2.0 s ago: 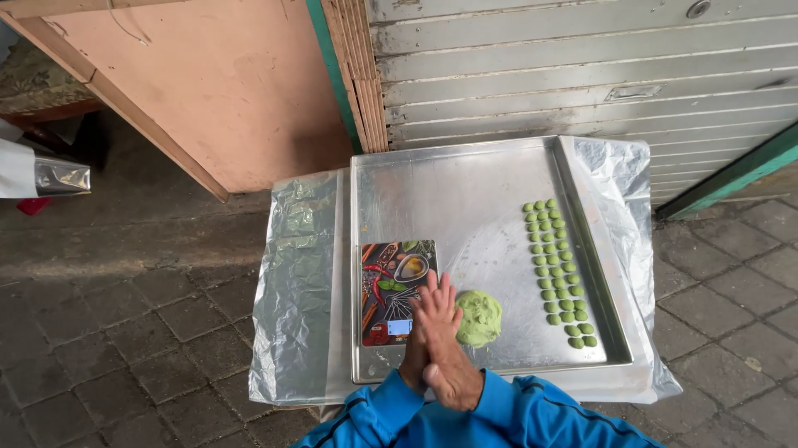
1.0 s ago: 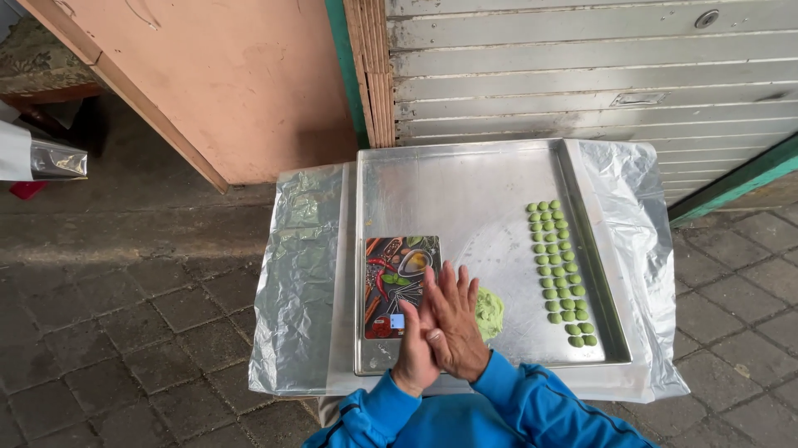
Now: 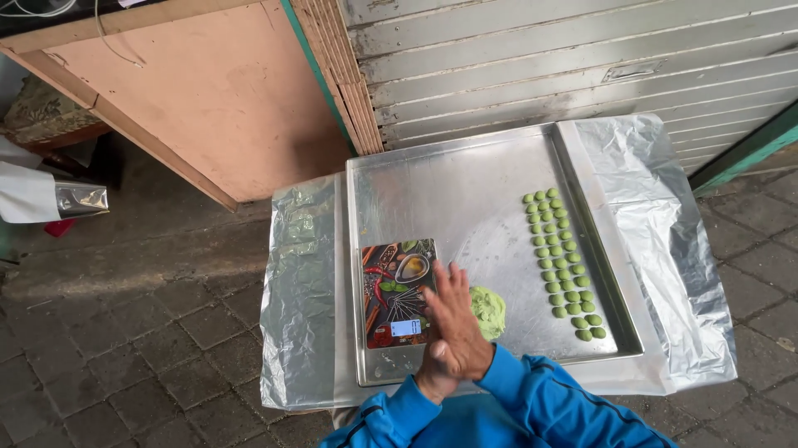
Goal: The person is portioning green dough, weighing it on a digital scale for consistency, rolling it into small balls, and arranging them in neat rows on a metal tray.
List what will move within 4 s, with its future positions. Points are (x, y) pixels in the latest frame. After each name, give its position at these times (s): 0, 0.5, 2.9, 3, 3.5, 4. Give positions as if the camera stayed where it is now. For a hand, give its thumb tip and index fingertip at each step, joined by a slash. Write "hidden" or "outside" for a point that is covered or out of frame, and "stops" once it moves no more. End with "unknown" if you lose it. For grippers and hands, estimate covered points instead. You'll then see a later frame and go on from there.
left hand: (431, 336)/(450, 284) (395, 368)/(398, 314) (430, 328)/(438, 291) (383, 310)/(415, 270) (388, 314)/(425, 274) (406, 325)/(436, 283)
right hand: (435, 344)/(428, 287) (411, 359)/(400, 295) (416, 342)/(407, 293) (415, 329)/(414, 284) (413, 323)/(409, 278) (420, 329)/(415, 281)

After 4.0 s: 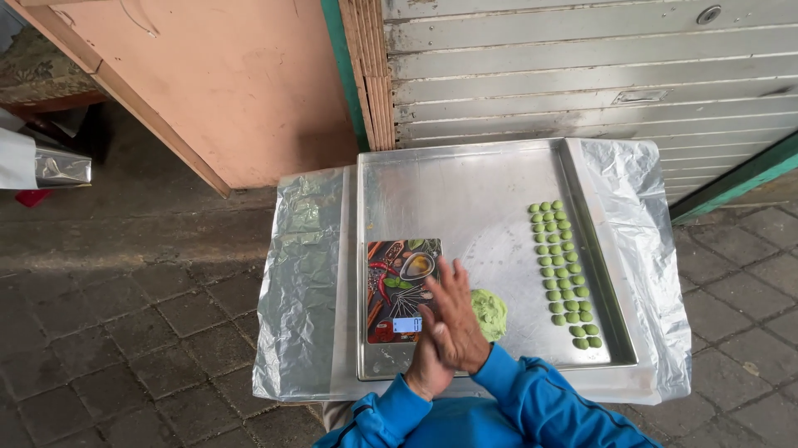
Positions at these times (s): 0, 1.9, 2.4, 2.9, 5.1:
left hand: (421, 317)/(451, 278) (402, 296)/(430, 260) (411, 296)/(438, 262) (415, 293)/(445, 259) (403, 294)/(432, 256)
right hand: (434, 322)/(433, 274) (434, 349)/(424, 290) (444, 336)/(442, 290) (451, 325)/(456, 278) (438, 343)/(432, 286)

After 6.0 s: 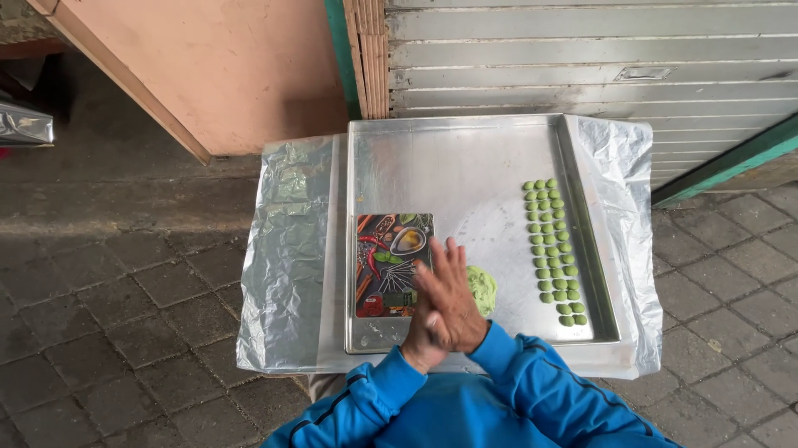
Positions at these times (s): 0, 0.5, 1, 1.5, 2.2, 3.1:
left hand: (400, 304)/(422, 263) (413, 292)/(448, 259) (433, 280)/(448, 258) (420, 299)/(436, 262) (417, 275)/(452, 242) (413, 288)/(442, 248)
right hand: (430, 311)/(425, 260) (436, 309)/(435, 258) (442, 321)/(431, 262) (444, 329)/(436, 270) (442, 296)/(438, 242) (440, 334)/(431, 277)

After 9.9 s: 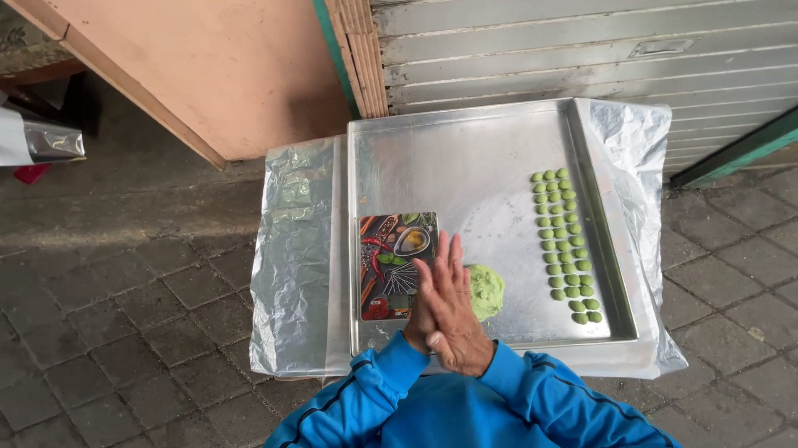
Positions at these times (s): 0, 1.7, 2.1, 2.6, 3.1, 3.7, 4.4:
small green dough ball: hidden hidden hidden hidden hidden (434, 296) (454, 298)
left hand: (410, 281)/(431, 243) (409, 286)/(447, 255) (400, 286)/(442, 247) (418, 325)/(418, 276) (400, 320)/(404, 267) (386, 269)/(433, 247) (396, 267)/(439, 249)
right hand: (432, 331)/(424, 275) (420, 313)/(411, 258) (415, 342)/(402, 283) (426, 320)/(425, 263) (414, 328)/(410, 272) (436, 317)/(433, 286) (450, 308)/(452, 289)

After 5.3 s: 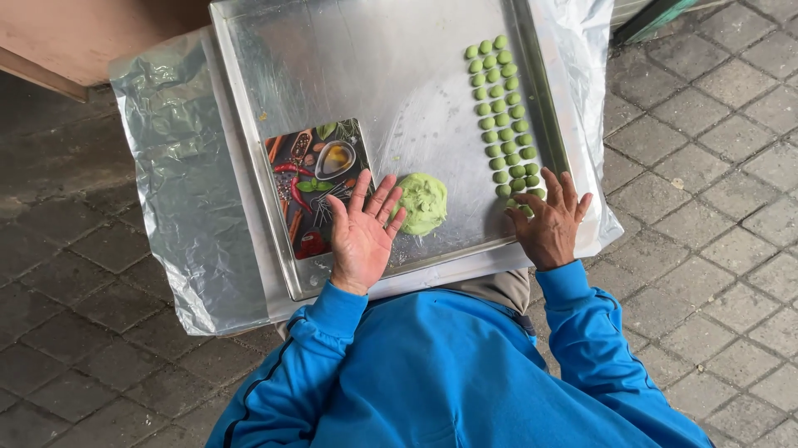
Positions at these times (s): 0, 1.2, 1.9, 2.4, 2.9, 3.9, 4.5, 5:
small piece of green dough: hidden hidden hidden (445, 211) (469, 218) (434, 206) (416, 220) (413, 240)
left hand: (323, 196)/(367, 170) (373, 206)/(384, 180) (421, 224)/(429, 203) (423, 221)/(431, 204) (426, 221)/(433, 201) (419, 224)/(422, 201) (418, 219)/(417, 198) (406, 231)/(407, 230)
right hand: (509, 212)/(517, 200) (528, 197)/(521, 190) (442, 208)/(439, 200) (443, 220)/(447, 211) (460, 224)/(461, 217) (436, 210)/(436, 198) (419, 210)/(416, 208) (414, 219)/(417, 224)

